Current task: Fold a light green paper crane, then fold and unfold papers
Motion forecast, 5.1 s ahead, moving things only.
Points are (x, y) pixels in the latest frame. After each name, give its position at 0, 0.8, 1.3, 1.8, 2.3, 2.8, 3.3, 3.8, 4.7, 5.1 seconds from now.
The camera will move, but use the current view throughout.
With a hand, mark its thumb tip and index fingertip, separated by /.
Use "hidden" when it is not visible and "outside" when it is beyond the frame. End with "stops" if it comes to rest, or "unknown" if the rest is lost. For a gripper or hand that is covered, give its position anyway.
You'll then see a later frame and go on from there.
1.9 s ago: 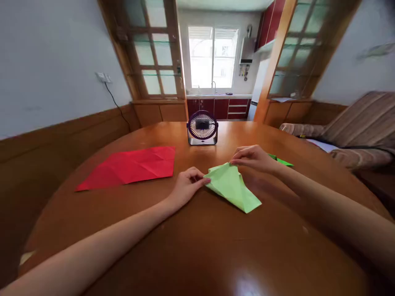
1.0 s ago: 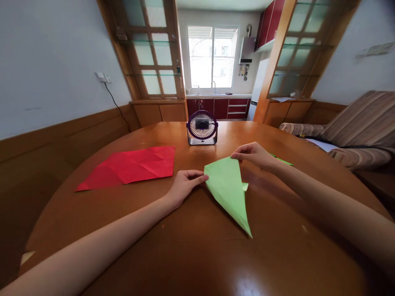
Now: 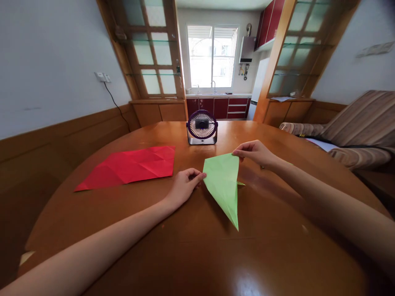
light green origami paper: (223, 181) (221, 181) (217, 185) (211, 195) (212, 198) (211, 199) (211, 204) (211, 202) (215, 192) (210, 172)
left hand: (207, 174)/(203, 180) (207, 172)/(202, 172) (207, 174)/(199, 162) (207, 173)/(205, 166) (207, 173)/(205, 170) (205, 178)/(208, 176) (210, 193)/(209, 176) (211, 198)/(208, 176) (199, 179)/(203, 173) (196, 168)/(195, 171)
right hand: (233, 153)/(234, 157) (231, 154)/(232, 158) (229, 160)/(228, 159) (224, 167)/(226, 166) (224, 167)/(223, 169) (223, 172)/(219, 175) (217, 184)/(208, 177) (222, 186)/(213, 176) (227, 173)/(220, 169) (231, 159)/(224, 166)

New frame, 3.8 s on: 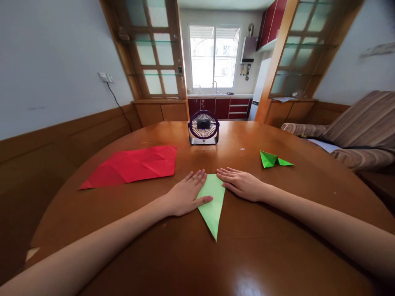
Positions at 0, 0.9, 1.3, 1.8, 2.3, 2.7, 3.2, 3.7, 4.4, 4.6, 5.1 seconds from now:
light green origami paper: (212, 202) (216, 192) (211, 172) (204, 162) (209, 166) (208, 166) (209, 165) (211, 162) (210, 160) (212, 158) (209, 159)
left hand: (212, 198)/(209, 176) (200, 179)/(204, 173) (198, 168)/(196, 171) (191, 163)/(190, 164) (184, 154)/(188, 148) (201, 175)/(189, 149) (204, 182)/(194, 152) (200, 173)/(194, 154) (200, 166)/(179, 146) (192, 160)/(180, 149) (209, 172)/(207, 166)
right hand: (223, 186)/(214, 176) (228, 174)/(221, 169) (232, 159)/(225, 166) (227, 173)/(225, 164) (228, 178)/(220, 171) (224, 185)/(219, 163) (225, 183)/(221, 158) (229, 172)/(223, 157) (227, 170)/(221, 159) (228, 167)/(225, 155) (223, 169)/(220, 158)

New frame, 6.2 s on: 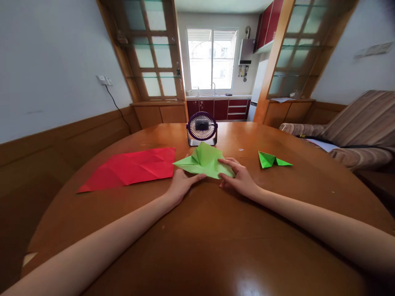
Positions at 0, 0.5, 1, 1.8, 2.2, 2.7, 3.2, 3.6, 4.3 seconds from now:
light green origami paper: (206, 162) (206, 162) (204, 164) (217, 163) (213, 163) (218, 175) (216, 183) (216, 183) (217, 187)
left hand: (207, 173)/(201, 161) (202, 171)/(197, 167) (200, 169)/(196, 167) (213, 181)/(212, 169) (208, 175)/(211, 171) (210, 176)/(211, 174) (211, 176)/(210, 176) (211, 177)/(210, 177) (209, 173)/(209, 181)
right hand: (220, 175)/(216, 161) (219, 174)/(216, 162) (217, 184)/(213, 171) (222, 170)/(225, 166) (218, 166)/(217, 158) (216, 158)/(213, 155) (214, 158)/(213, 161) stops

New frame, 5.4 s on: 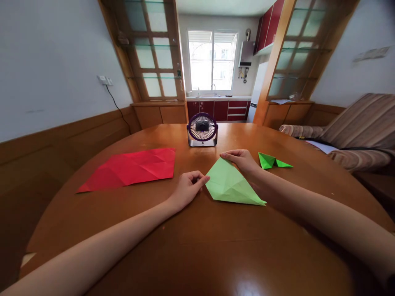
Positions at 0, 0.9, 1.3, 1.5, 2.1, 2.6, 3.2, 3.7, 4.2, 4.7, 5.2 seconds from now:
light green origami paper: (229, 185) (229, 185) (229, 185) (226, 179) (201, 166) (203, 177) (200, 170) (203, 169) (201, 166) (203, 165) (204, 164)
left hand: (211, 176)/(206, 185) (212, 180)/(205, 188) (213, 179)/(209, 183) (210, 176)/(205, 181) (187, 162)/(184, 164) (187, 166)/(187, 160) (187, 171)/(184, 155) (196, 188)/(194, 158) (194, 176)/(195, 170) (194, 173)/(195, 172) (196, 174)/(193, 174)
right hand: (221, 154)/(221, 157) (222, 155)/(222, 159) (222, 155)/(221, 158) (223, 153)/(217, 152) (221, 175)/(214, 160) (215, 186)/(208, 178) (222, 177)/(213, 174) (216, 185)/(213, 172) (221, 173)/(218, 177) (220, 175)/(217, 176) (221, 171)/(221, 171)

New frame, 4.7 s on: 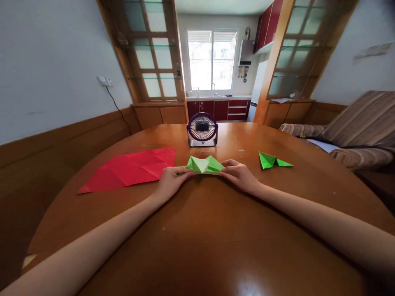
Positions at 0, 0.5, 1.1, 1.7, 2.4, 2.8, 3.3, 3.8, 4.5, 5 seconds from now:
light green origami paper: (204, 165) (205, 164) (201, 162) (198, 164) (203, 167) (204, 168) (210, 167) (209, 172) (210, 175) (205, 180)
left hand: (195, 173)/(195, 172) (196, 174)/(193, 174) (194, 168)/(177, 151) (201, 167)/(198, 164) (203, 172)/(204, 166) (201, 180)/(204, 172) (203, 175)/(205, 179) (205, 173)/(208, 176) (209, 160)/(206, 159) (211, 162)/(206, 157)
right hand: (221, 175)/(217, 176) (221, 171)/(222, 171) (221, 170)/(221, 170) (218, 172)/(219, 173) (214, 178)/(212, 177) (213, 184)/(211, 175) (218, 174)/(220, 156) (218, 172)/(210, 168) (212, 164)/(207, 163) (212, 165)/(210, 172)

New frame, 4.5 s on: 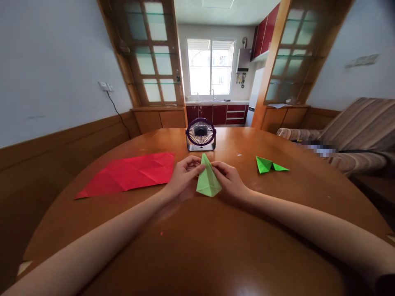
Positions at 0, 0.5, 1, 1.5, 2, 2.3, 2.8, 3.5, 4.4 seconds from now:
light green origami paper: (208, 179) (203, 185) (202, 193) (204, 194) (208, 197) (212, 198) (219, 197) (222, 198) (219, 194)
left hand: (207, 165)/(205, 164) (208, 167)/(204, 162) (209, 168)/(209, 165) (207, 168)/(205, 168) (205, 171)/(207, 169) (204, 172)/(206, 171) (196, 166)/(196, 167) (200, 179)/(202, 178) (199, 181)/(200, 179)
right hand: (210, 169)/(205, 168) (210, 170)/(208, 176) (209, 174)/(210, 183) (209, 175)/(209, 185) (207, 180)/(209, 186) (206, 184)/(207, 185) (208, 187)/(211, 188) stops

